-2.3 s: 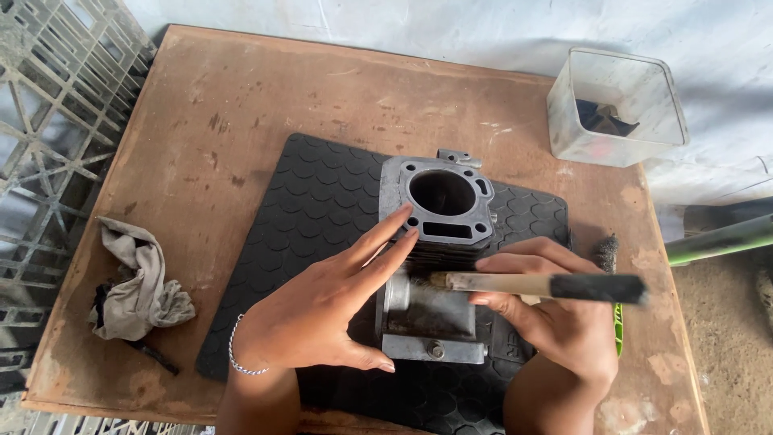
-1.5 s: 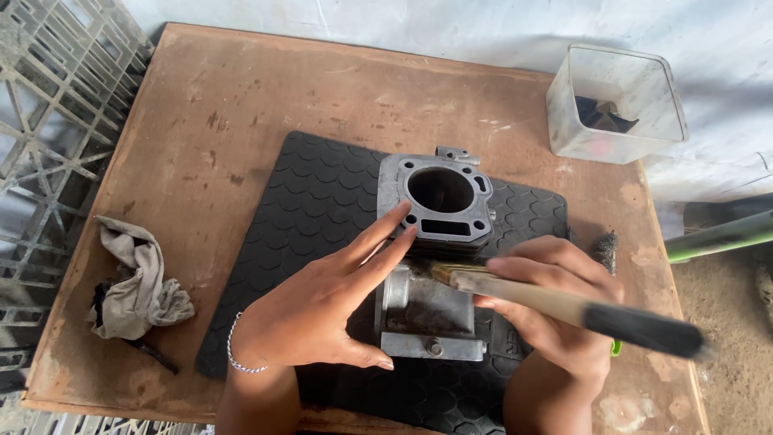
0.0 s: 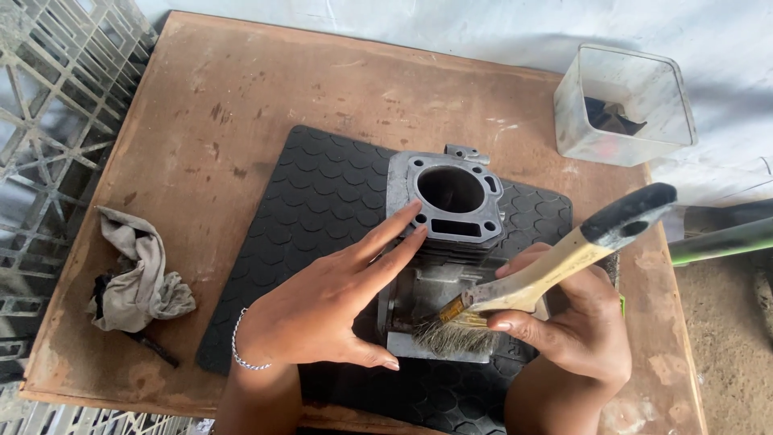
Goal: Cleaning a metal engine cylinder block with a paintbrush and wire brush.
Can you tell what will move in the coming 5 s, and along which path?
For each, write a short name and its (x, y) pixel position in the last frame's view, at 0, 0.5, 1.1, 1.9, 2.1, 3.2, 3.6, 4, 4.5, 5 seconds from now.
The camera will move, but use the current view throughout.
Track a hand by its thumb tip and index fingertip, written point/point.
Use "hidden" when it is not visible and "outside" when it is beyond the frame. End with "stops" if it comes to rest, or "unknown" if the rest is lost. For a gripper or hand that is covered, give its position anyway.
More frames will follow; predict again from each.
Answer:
wooden paintbrush with black handle tip: (537, 277) (523, 261) (519, 265) (520, 263) (521, 268) (573, 261) (513, 289) (516, 298) (561, 257) (512, 254)
right hand: (495, 332)/(510, 284) (477, 298)/(490, 258) (486, 320)/(494, 262) (485, 313)/(490, 267) (474, 299)/(491, 268) (502, 283)/(544, 243) (475, 336)/(483, 288) (480, 339)/(485, 292) (508, 292)/(535, 249) (476, 296)/(486, 258)

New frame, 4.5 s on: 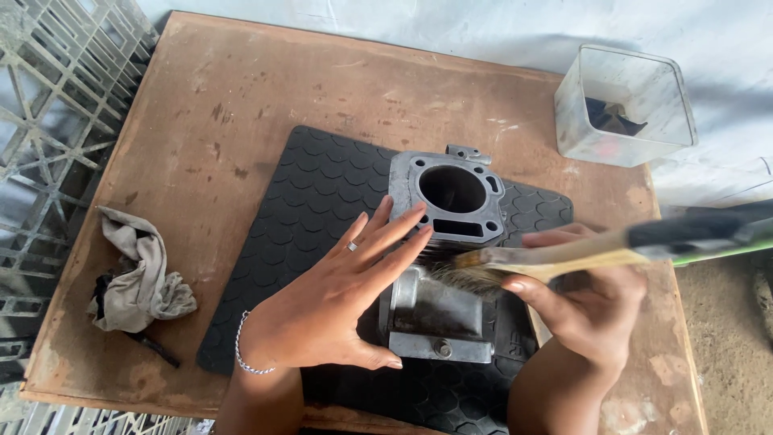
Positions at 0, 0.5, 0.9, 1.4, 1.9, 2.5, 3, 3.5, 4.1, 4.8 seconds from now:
wooden paintbrush with black handle tip: (562, 257) (513, 254) (514, 281) (579, 287) (538, 281) (528, 297) (543, 291) (521, 303) (527, 310) (525, 301)
right hand: (509, 291)/(536, 249) (477, 296)/(487, 258) (483, 326)/(493, 283) (523, 301)/(575, 267) (479, 299)/(502, 252) (475, 309)/(491, 273) (481, 301)/(521, 269) (472, 327)/(494, 292) (467, 318)/(487, 282) (489, 313)/(490, 290)

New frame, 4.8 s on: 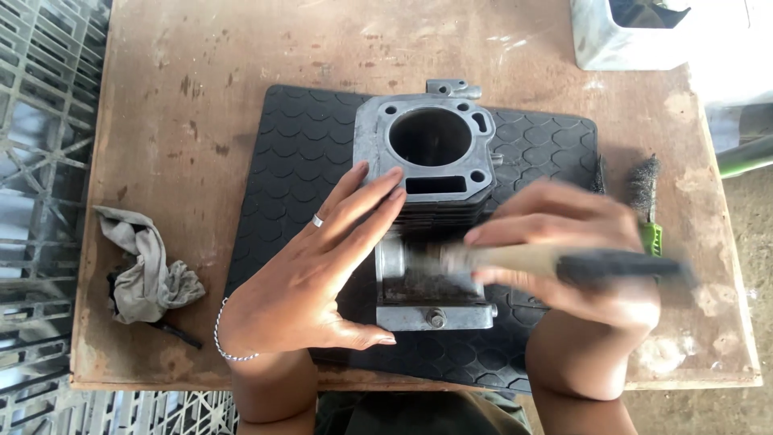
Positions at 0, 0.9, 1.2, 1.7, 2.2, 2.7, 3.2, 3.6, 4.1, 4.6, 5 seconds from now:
wooden paintbrush with black handle tip: (525, 259) (485, 261) (555, 251) (537, 246) (525, 257) (490, 271) (572, 273) (552, 281) (522, 263) (516, 271) (578, 266)
right hand: (484, 276)/(482, 250) (461, 301)/(454, 250) (478, 267)/(498, 253) (465, 266)/(484, 231) (471, 273)/(464, 237) (458, 303)/(446, 266) (528, 274)/(561, 240) (475, 262)/(488, 242) (479, 269)/(465, 243) (474, 295)/(465, 262) (536, 272)/(572, 232)

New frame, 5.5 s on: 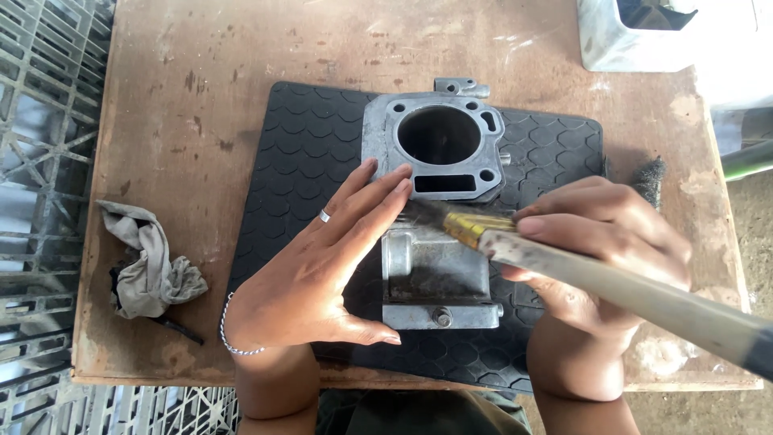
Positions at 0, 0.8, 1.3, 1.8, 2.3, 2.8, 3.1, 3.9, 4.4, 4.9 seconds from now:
wooden paintbrush with black handle tip: (562, 266) (572, 254) (579, 250) (550, 221) (575, 237) (556, 229) (560, 264) (548, 266) (559, 260) (549, 263)
right hand: (502, 260)/(531, 225) (499, 257)/(532, 213) (498, 257)/(518, 223) (481, 260)/(492, 214) (526, 249)/(578, 205) (478, 266)/(488, 239) (483, 266)/(513, 222) (468, 269)/(480, 234) (494, 268)/(529, 226) (472, 285)/(482, 254)

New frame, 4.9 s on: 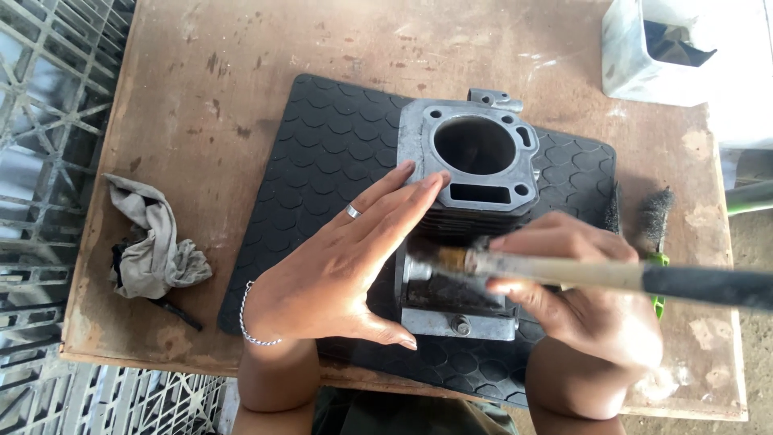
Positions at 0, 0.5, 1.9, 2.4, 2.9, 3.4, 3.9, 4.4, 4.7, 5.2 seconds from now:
wooden paintbrush with black handle tip: (574, 273) (562, 304) (539, 275) (577, 303) (591, 275) (535, 275) (591, 306) (594, 289) (572, 272) (567, 291)
left hand: (400, 351)/(431, 182) (401, 354)/(434, 188) (402, 348)/(445, 195) (402, 351)/(435, 182) (401, 349)/(440, 186) (403, 349)/(447, 199) (407, 351)/(439, 188) stops
right hand: (492, 289)/(506, 259) (489, 310)/(484, 278) (471, 307)/(471, 255) (512, 287)/(548, 252) (504, 266)/(536, 230) (475, 316)/(476, 275) (502, 281)/(517, 251) (512, 281)/(548, 242) (481, 287)/(489, 247) (487, 307)/(480, 268)

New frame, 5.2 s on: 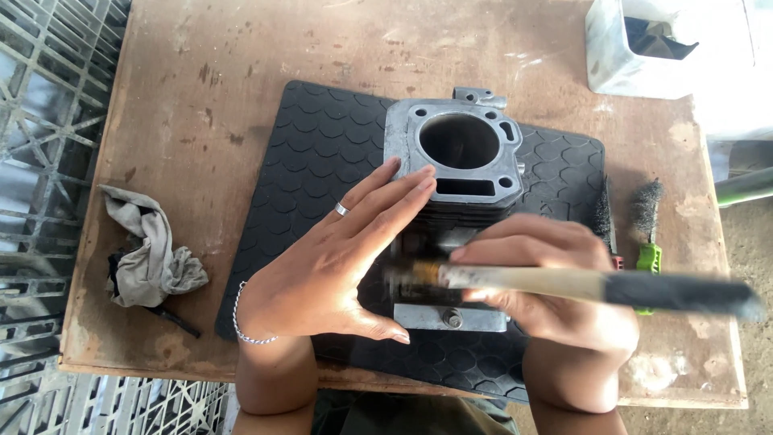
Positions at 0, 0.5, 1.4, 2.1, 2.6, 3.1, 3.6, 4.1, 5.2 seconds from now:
wooden paintbrush with black handle tip: (550, 282) (565, 306) (536, 309) (568, 300) (541, 307) (553, 303) (541, 325) (560, 303) outside
left hand: (392, 344)/(427, 186) (394, 348)/(422, 184) (390, 345)/(425, 187) (392, 349)/(418, 191) (392, 346)/(424, 189) (394, 351)/(428, 191) (398, 357)/(428, 192) (395, 346)/(435, 205) (651, 339)/(760, 280)
right hand: (473, 300)/(467, 263) (508, 283)/(532, 258) (479, 315)/(459, 285) (508, 279)/(547, 252) (453, 302)/(453, 266) (481, 289)/(477, 250) (491, 302)/(507, 277) (479, 318)/(476, 280) outside

